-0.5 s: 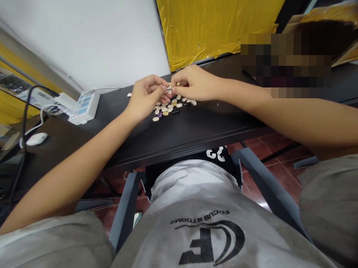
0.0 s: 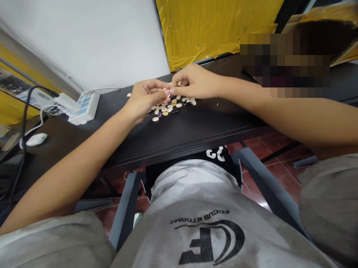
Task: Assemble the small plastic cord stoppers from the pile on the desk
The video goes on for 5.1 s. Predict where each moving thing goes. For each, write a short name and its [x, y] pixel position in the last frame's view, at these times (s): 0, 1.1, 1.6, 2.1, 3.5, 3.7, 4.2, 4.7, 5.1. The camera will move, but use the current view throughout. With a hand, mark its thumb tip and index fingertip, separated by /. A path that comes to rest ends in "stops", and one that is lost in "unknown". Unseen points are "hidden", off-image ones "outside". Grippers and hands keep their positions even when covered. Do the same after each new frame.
thin metal needle tool with red cord: [173, 86] [172, 78] [189, 84] [189, 80] [177, 87] [170, 86] [173, 82] [176, 79] [175, 81]
small white plastic button: hidden hidden hidden hidden [171, 90] [173, 91] [170, 89] [167, 87] [166, 84]
left hand: [174, 91]/[168, 90] [176, 90]/[173, 89] [174, 103]/[176, 99] [174, 105]/[176, 105] [173, 96]/[173, 92] [180, 92]/[174, 94] [176, 93]/[170, 93] [176, 89]/[167, 88] [173, 85]/[167, 86]
right hand: [169, 94]/[175, 95] [172, 100]/[176, 94] [188, 100]/[197, 96] [185, 95]/[186, 90] [171, 101]/[172, 93] [168, 103]/[172, 91] [169, 100]/[170, 88] [167, 93]/[174, 86] [162, 94]/[175, 91]

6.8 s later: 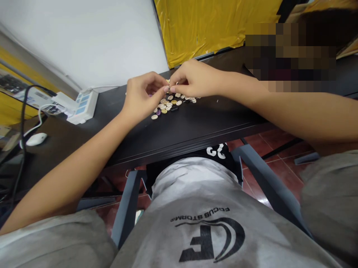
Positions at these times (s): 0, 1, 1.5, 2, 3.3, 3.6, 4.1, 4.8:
thin metal needle tool with red cord: [169, 86] [169, 82] [167, 80] [169, 83] [166, 82] [169, 86] [165, 80] [169, 88]
small white plastic button: [167, 86] [166, 80] [164, 77] [168, 82] [163, 81] [166, 88] [161, 78] [168, 88]
left hand: [178, 90]/[168, 88] [176, 82]/[166, 81] [174, 76]/[163, 79] [175, 83]/[167, 84] [171, 80]/[162, 81] [177, 89]/[165, 88] [165, 74]/[157, 78] [172, 90]/[167, 98]
right hand: [171, 94]/[175, 93] [168, 86]/[179, 91] [166, 86]/[174, 89] [171, 87]/[178, 93] [162, 88]/[171, 90] [165, 94]/[174, 91] [163, 84]/[168, 81] [169, 91]/[175, 89]

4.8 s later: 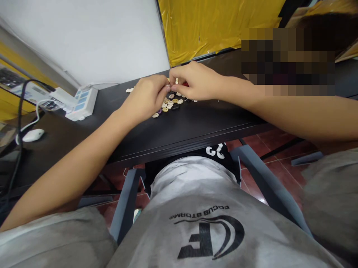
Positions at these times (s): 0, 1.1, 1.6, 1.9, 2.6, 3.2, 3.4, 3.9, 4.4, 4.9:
thin metal needle tool with red cord: [171, 86] [165, 78] [164, 75] [166, 79] [157, 77] [159, 76] [165, 80] [172, 81] stops
small white plastic button: [169, 86] hidden hidden [161, 77] [161, 78] [162, 78] [162, 79] [164, 82] [163, 82] [164, 87]
left hand: [173, 89]/[168, 97] [165, 72]/[162, 86] [164, 69]/[157, 89] [167, 67]/[153, 92] [152, 65]/[156, 89] [162, 62]/[155, 87] [170, 70]/[160, 89] [177, 80]/[170, 92] [181, 81]/[167, 93] [169, 87]/[168, 92]
right hand: [170, 90]/[176, 88] [164, 81]/[169, 82] [166, 79]/[166, 79] [167, 82]/[168, 83] [151, 81]/[160, 79] [156, 82]/[158, 79] [164, 88]/[163, 81] [171, 86]/[164, 83] [170, 87]/[168, 84] [170, 91]/[168, 87]

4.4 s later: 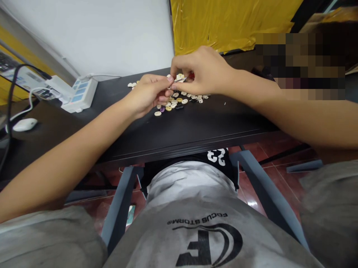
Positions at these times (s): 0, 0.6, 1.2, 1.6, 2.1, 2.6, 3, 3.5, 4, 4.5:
thin metal needle tool with red cord: [179, 80] [179, 79] [198, 82] [198, 76] [190, 79] [183, 68] [176, 63] [169, 72] [171, 71] [171, 76]
small black plastic button: hidden hidden hidden hidden [170, 91] [170, 80] [168, 70] [162, 71] [167, 71] [166, 72]
left hand: [189, 79]/[172, 91] [174, 85]/[174, 90] [177, 87]/[176, 88] [179, 98]/[176, 99] [164, 95]/[171, 92] [178, 85]/[175, 83] [182, 78]/[171, 79] [166, 73]/[160, 74] [169, 73]/[165, 73] [167, 79]/[168, 69]
right hand: [176, 85]/[173, 82] [176, 89]/[173, 85] [196, 95]/[203, 92] [196, 90]/[199, 89] [188, 87]/[186, 88] [179, 79]/[182, 78] [159, 73]/[171, 80] [166, 77]/[173, 81] [168, 76]/[177, 78] [170, 78]/[176, 81]

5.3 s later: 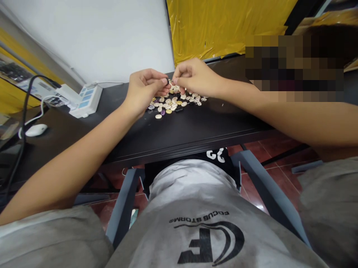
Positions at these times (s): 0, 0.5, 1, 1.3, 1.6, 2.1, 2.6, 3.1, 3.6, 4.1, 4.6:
thin metal needle tool with red cord: [172, 81] [172, 84] [171, 82] [170, 77] [171, 81] [174, 87] [175, 88] [173, 90] [176, 90] [175, 87] [176, 85]
small black plastic button: [167, 80] [168, 84] [168, 84] [168, 77] [168, 80] [169, 88] [169, 89] [170, 90] [171, 90] [169, 87] [168, 84]
left hand: [172, 81]/[167, 80] [176, 86]/[168, 84] [176, 88]/[167, 84] [175, 79]/[163, 77] [171, 81]/[164, 78] [169, 92]/[169, 87] [169, 92]/[169, 89] [169, 92]/[169, 90] [172, 93]/[172, 90] [170, 90]/[168, 87] [169, 87]/[167, 83]
right hand: [174, 84]/[176, 86] [171, 91]/[176, 92] [172, 87]/[176, 87] [172, 80]/[176, 82] [171, 85]/[171, 86] [179, 88]/[172, 94] [178, 90]/[171, 93] [176, 91]/[174, 93] [179, 93]/[177, 96] [180, 88]/[173, 90] [178, 87]/[172, 90]

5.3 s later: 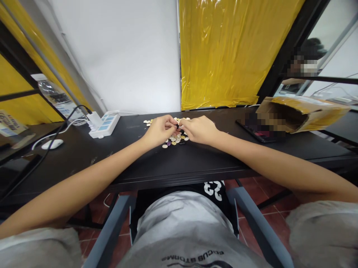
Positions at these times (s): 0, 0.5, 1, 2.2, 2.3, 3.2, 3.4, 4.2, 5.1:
thin metal needle tool with red cord: [180, 127] [181, 126] [182, 125] [187, 125] [190, 125] [186, 124] [187, 124] [192, 123] [184, 123]
left hand: [175, 129]/[177, 126] [177, 128]/[177, 126] [178, 125]/[176, 123] [179, 126]/[178, 124] [179, 127]/[179, 126] [177, 129]/[185, 130] [174, 129]/[181, 128] [170, 128]/[178, 129] [184, 126]/[182, 126]
right hand: [185, 128]/[183, 126] [184, 127]/[180, 126] [184, 127]/[179, 126] [184, 128]/[193, 128] [188, 130]/[195, 129] [186, 127]/[184, 127] [187, 127]/[186, 127] [189, 126]/[191, 129] [179, 126]/[184, 127]

